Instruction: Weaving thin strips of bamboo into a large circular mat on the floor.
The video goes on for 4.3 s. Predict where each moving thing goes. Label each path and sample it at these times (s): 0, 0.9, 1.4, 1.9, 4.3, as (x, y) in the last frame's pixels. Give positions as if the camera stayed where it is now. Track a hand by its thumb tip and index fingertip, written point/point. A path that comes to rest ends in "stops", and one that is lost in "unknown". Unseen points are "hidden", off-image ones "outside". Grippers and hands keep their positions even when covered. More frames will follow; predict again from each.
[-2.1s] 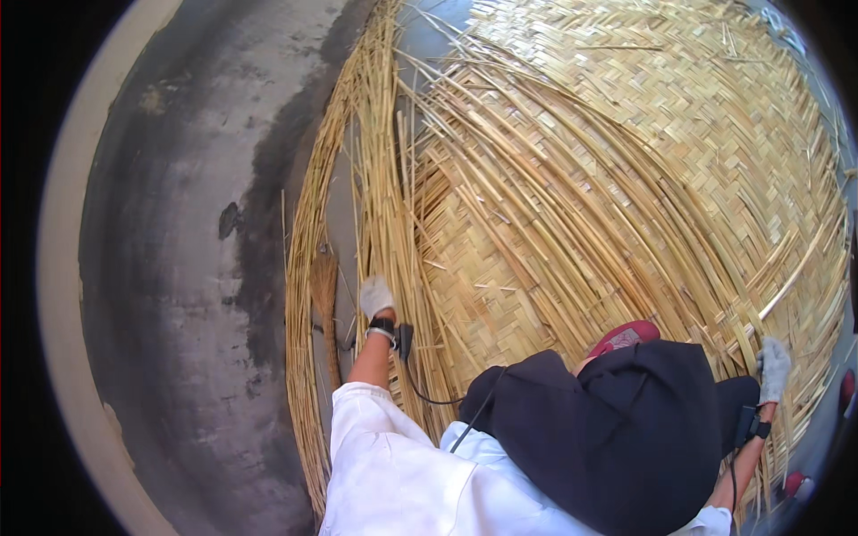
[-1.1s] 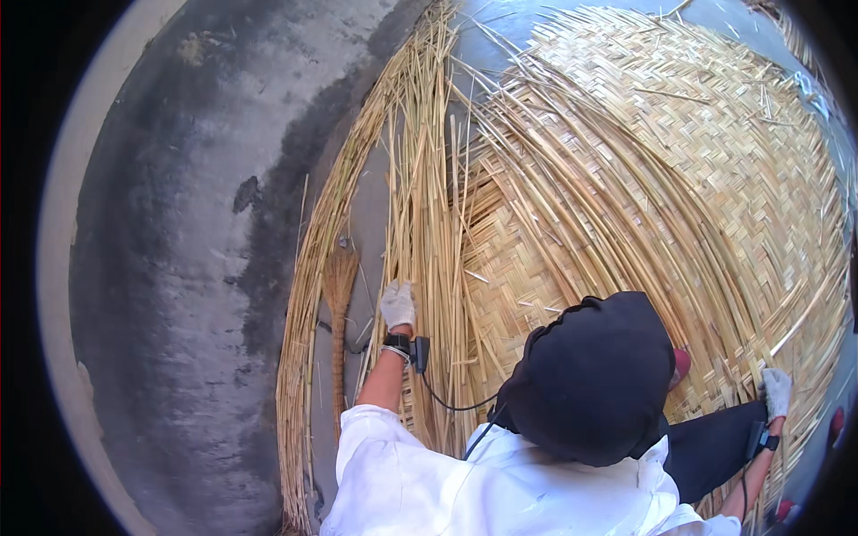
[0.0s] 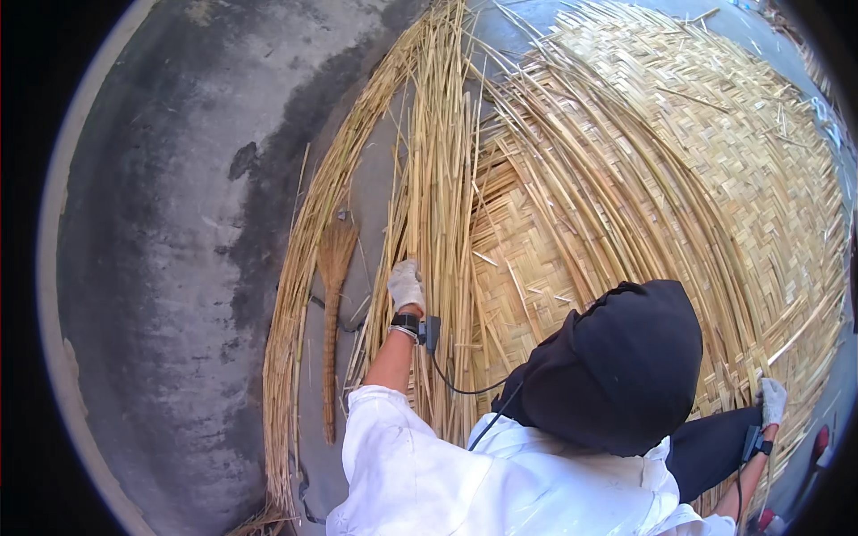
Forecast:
long thin bamboo strip: hidden hidden (400, 265) (395, 220) (746, 252)
left hand: (411, 261)/(414, 264) (418, 271)/(418, 269) (408, 268)/(410, 267) (401, 220)/(399, 216) (748, 234)/(746, 242)
right hand: (766, 380)/(762, 381) (766, 381)/(764, 383) (767, 381)/(764, 382) (770, 377)/(767, 378) (767, 297)/(766, 303)

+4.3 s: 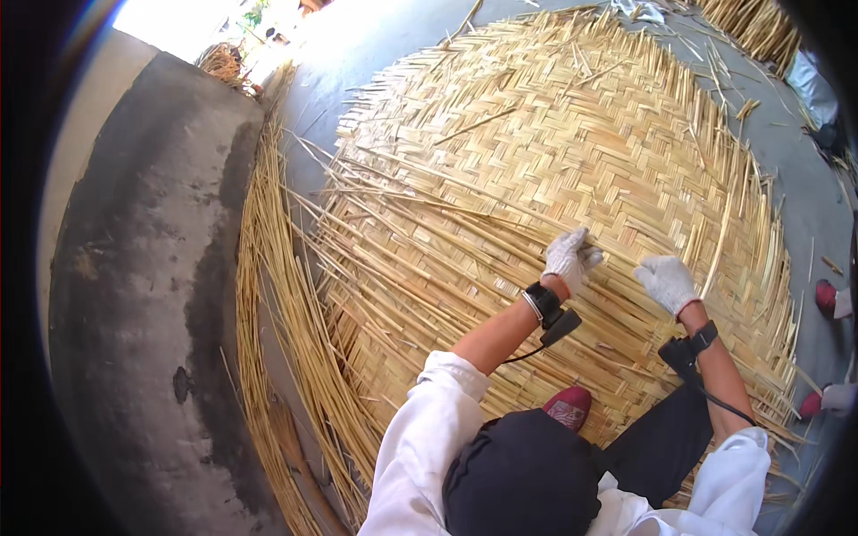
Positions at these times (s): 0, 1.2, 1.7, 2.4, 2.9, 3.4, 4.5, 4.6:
long thin bamboo strip: (590, 249) (608, 258) (600, 267) (593, 268) (586, 264) (592, 267) (574, 258) (574, 256)
left hand: (583, 229)/(586, 237) (592, 243)/(592, 247) (578, 244)/(579, 254) (569, 244)/(571, 251) (569, 244)/(569, 252) (575, 246)/(573, 255) (520, 216)/(515, 216) (515, 213)/(510, 214)
right hand: (641, 274)/(647, 277) (623, 265)/(629, 269) (609, 266)/(613, 267) (611, 281)/(614, 275) (604, 273)/(606, 270) (608, 272)/(610, 273) (644, 291)/(651, 294) (648, 294)/(656, 298)

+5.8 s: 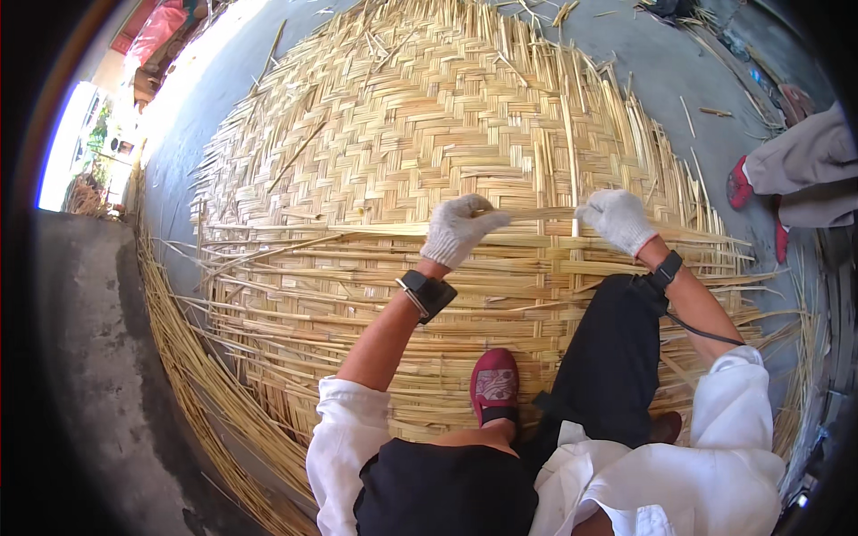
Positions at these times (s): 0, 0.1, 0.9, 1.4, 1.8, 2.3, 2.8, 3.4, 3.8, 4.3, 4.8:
long thin bamboo strip: (534, 213) (538, 213) (561, 220) (546, 195) (564, 149) (563, 145) (551, 161) (566, 202) (567, 205) (560, 207) (569, 209)
left hand: (508, 223)/(496, 214) (491, 205)/(486, 201) (521, 227)/(528, 219) (504, 210)/(501, 204) (485, 189)/(482, 187) (478, 187)/(475, 185) (494, 183)/(489, 180) (516, 201)/(506, 205) (514, 202)/(506, 202) (487, 203)/(475, 204) (509, 205)/(496, 207)
right hand: (578, 215)/(596, 220) (588, 215)/(604, 220) (606, 222)/(601, 215) (610, 234)/(605, 222) (558, 186)/(556, 177) (542, 155)/(552, 158) (556, 167)/(558, 165) (585, 194)/(592, 200) (583, 196)/(593, 197) (578, 207)/(591, 206) (581, 208)/(590, 207)

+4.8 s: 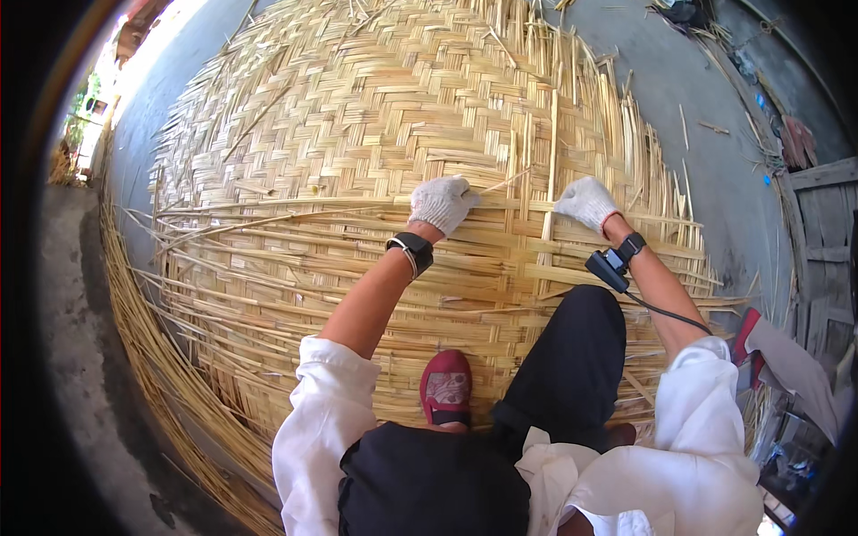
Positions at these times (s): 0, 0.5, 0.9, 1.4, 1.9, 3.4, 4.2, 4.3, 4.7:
short flat bamboo strip: hidden hidden hidden hidden hidden hidden (693, 390) (689, 404) (666, 380)
left hand: (478, 196)/(463, 196) (486, 217)/(480, 206) (505, 254)/(513, 222) (504, 254)/(514, 224) (502, 252)/(514, 224) (515, 249)/(512, 246) (611, 318)/(632, 302) (608, 315)/(624, 299) (625, 295)/(630, 285)
right hand: (556, 207)/(566, 207) (555, 213)/(563, 212) (545, 201)/(557, 197) (549, 190)/(551, 190) (544, 191)/(555, 194) (667, 339)/(667, 335) (643, 352)/(643, 350) (646, 358)/(649, 358) (676, 370)/(673, 363)

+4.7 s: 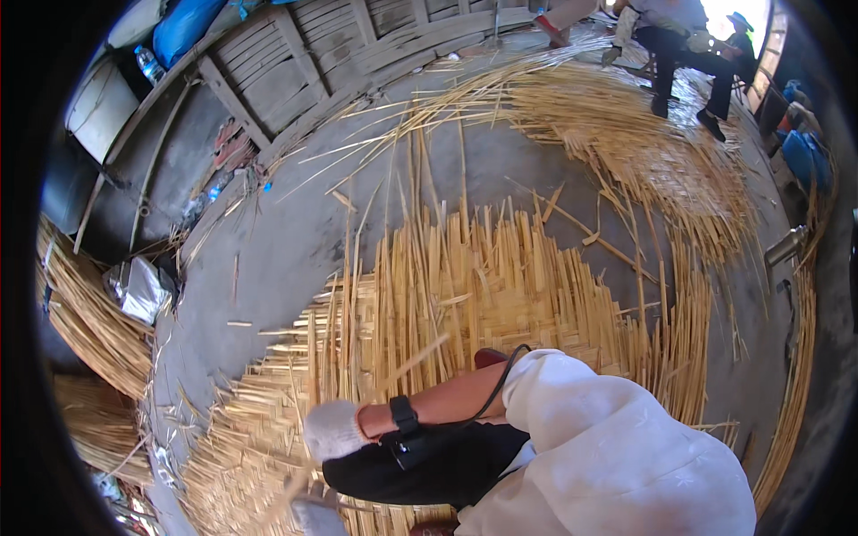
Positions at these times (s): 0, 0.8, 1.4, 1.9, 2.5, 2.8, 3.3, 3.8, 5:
short flat bamboo strip: (382, 386) (299, 535) (230, 449) (202, 453) (202, 453) (202, 453) hidden hidden hidden
left hand: (293, 496)/(295, 482) (299, 530)/(296, 517) (345, 492)/(318, 482) unknown
right hand: (322, 452)/(326, 445) (324, 518)/(331, 512) (251, 399)/(249, 389) (322, 438)/(324, 429) (278, 450)/(280, 443) (277, 504)/(276, 502) (286, 516)/(287, 521) (287, 510)/(288, 515) outside

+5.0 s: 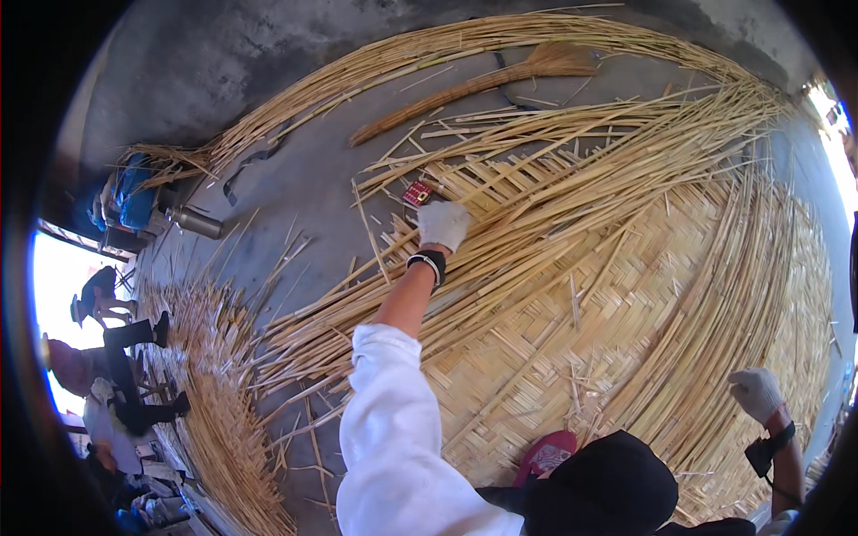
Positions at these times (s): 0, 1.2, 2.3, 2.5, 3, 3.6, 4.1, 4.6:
small red box: (418, 194) (374, 203) (363, 195) stops
bundle of long bamboo strips: (530, 228) (530, 228) (530, 228) (530, 228) (580, 225) (580, 159) (607, 273) (607, 252)
left hand: (465, 221)/(458, 215) (362, 194)/(359, 195) (556, 161)/(547, 148) (558, 152)/(551, 143) (574, 215)/(564, 186) (584, 164)/(569, 169) (610, 259)/(591, 245) (609, 216)/(583, 180)
right hand: (737, 390)/(734, 384) (712, 389)/(712, 385) (608, 274)/(609, 258) (607, 275)/(609, 259) (604, 263)/(608, 250) (629, 137)/(605, 131) (644, 236)/(629, 231) (636, 249)/(623, 254)

